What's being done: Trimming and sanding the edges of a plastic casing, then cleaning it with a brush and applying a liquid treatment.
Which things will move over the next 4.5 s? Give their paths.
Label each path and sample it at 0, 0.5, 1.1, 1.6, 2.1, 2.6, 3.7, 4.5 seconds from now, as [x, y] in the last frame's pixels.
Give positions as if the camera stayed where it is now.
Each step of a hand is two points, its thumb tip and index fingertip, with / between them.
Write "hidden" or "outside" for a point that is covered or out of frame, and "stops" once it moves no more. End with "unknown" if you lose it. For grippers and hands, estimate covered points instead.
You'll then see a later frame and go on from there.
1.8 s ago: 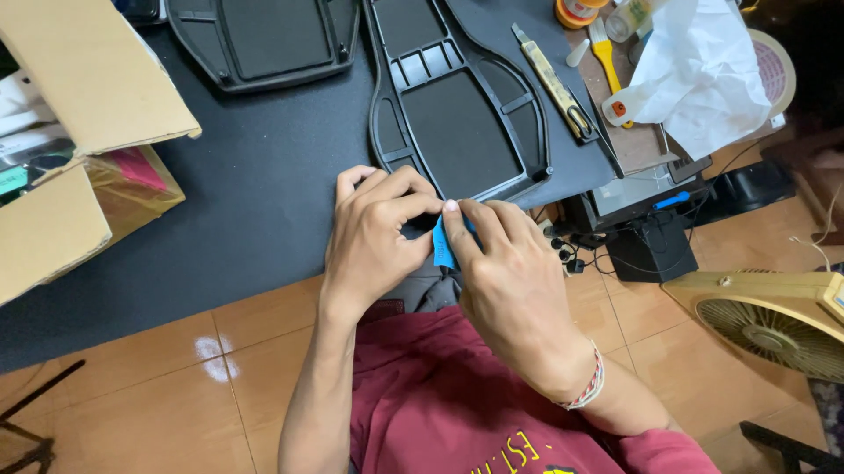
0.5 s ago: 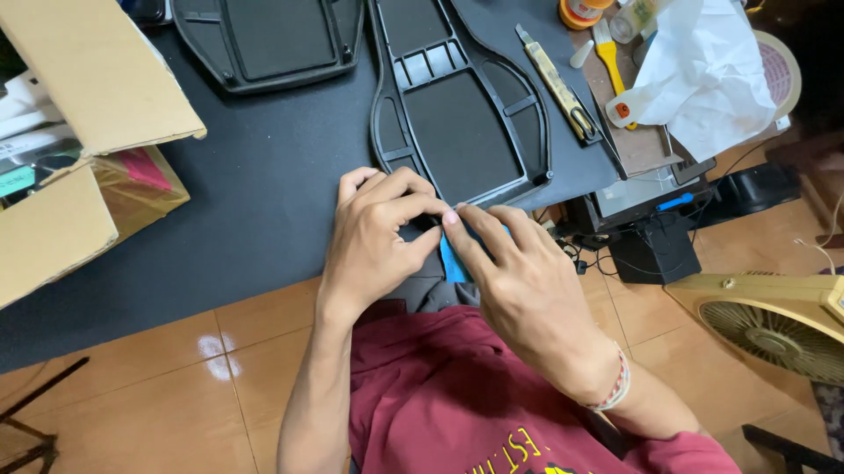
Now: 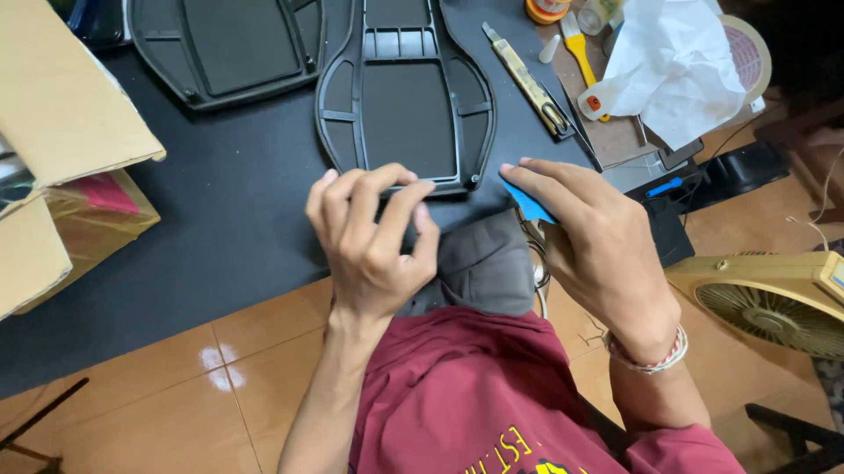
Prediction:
black plastic casing: [404, 87] [401, 95] [399, 96] [399, 95] [402, 95] [401, 96] [398, 95] [411, 117]
blue sandpaper piece: [527, 205] [483, 223] [465, 221] [467, 226] [500, 215] [470, 222] [513, 212] [551, 210]
left hand: [414, 207]/[428, 191] [454, 193]/[458, 193] [444, 186]/[450, 204] [448, 188]/[453, 200] [464, 195]/[459, 195] [454, 189]/[456, 196] [464, 196]/[457, 193] [468, 219]/[460, 195]
right hand: [561, 216]/[508, 170] [535, 226]/[473, 182] [506, 208]/[468, 179] [507, 216]/[468, 184] [522, 217]/[486, 190] [489, 200]/[473, 182] [533, 226]/[492, 192] [544, 216]/[506, 186]

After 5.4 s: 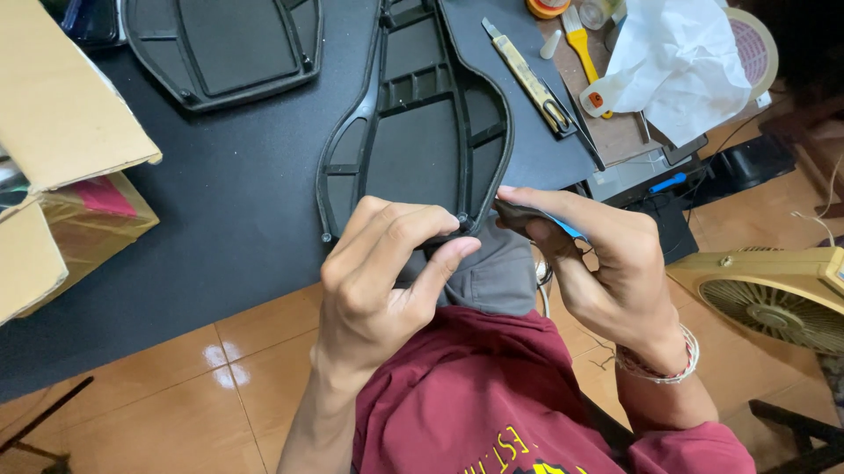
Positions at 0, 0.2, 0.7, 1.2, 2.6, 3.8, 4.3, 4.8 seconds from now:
black plastic casing: [415, 129] [415, 130] [417, 132] [391, 120] stops
blue sandpaper piece: [551, 220] [551, 222] [560, 223] [486, 233] [508, 228] [500, 224] [484, 240] [485, 239]
left hand: [468, 234]/[452, 231] [466, 234]/[452, 236] [475, 237]/[455, 241] [451, 217]/[454, 221] [468, 218]/[453, 223] [463, 218]/[454, 220] [458, 221]/[461, 215] [462, 220]/[463, 213]
right hand: [546, 224]/[506, 197] [547, 227]/[504, 199] [557, 222]/[517, 200] [528, 224]/[468, 205] [544, 229]/[486, 199] [525, 231]/[485, 204] [483, 230]/[478, 218] [491, 236]/[480, 219]

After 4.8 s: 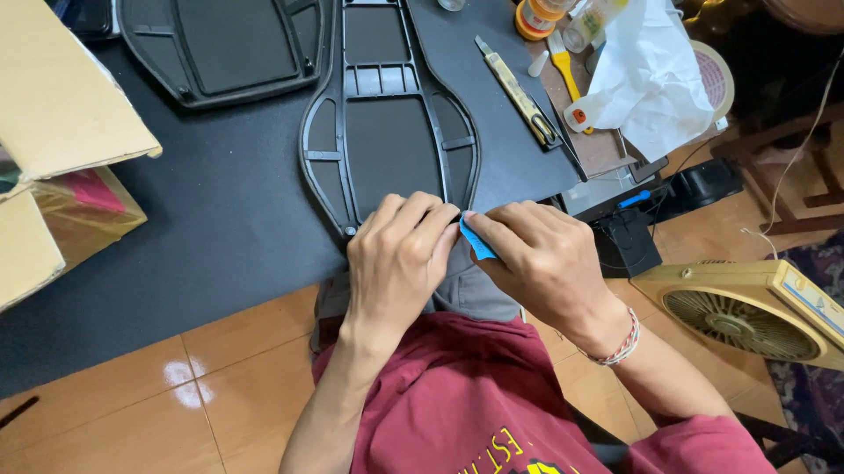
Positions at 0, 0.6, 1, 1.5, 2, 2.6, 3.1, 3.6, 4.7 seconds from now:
blue sandpaper piece: [477, 241] [500, 246] [489, 252] [469, 253] [463, 260] [466, 262] [465, 262] [462, 259] [514, 236]
right hand: [483, 238]/[474, 221] [506, 229]/[471, 215] [496, 223]/[469, 215] [500, 241]/[462, 204] [497, 254]/[462, 210] [497, 261]/[461, 213] [497, 262]/[460, 211] [494, 266]/[464, 211] [506, 233]/[485, 210]

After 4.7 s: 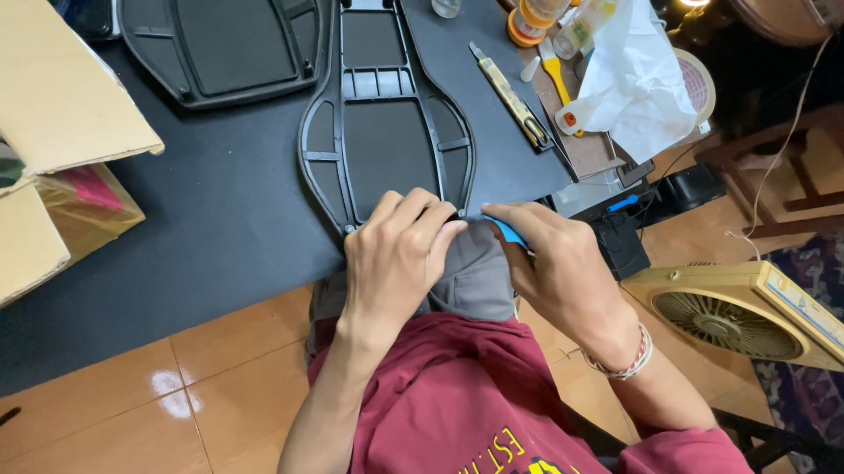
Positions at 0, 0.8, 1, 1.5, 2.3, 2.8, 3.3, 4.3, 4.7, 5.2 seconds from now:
blue sandpaper piece: [509, 233] [461, 244] [458, 251] [450, 251] [450, 250] [453, 256] stops
left hand: [464, 221]/[450, 220] [447, 222]/[449, 219] stops
right hand: [501, 230]/[480, 208] [490, 251]/[462, 200] [492, 258]/[464, 205] [483, 261]/[461, 207] [480, 269]/[463, 207] [486, 267]/[461, 209] [489, 265]/[462, 210] stops

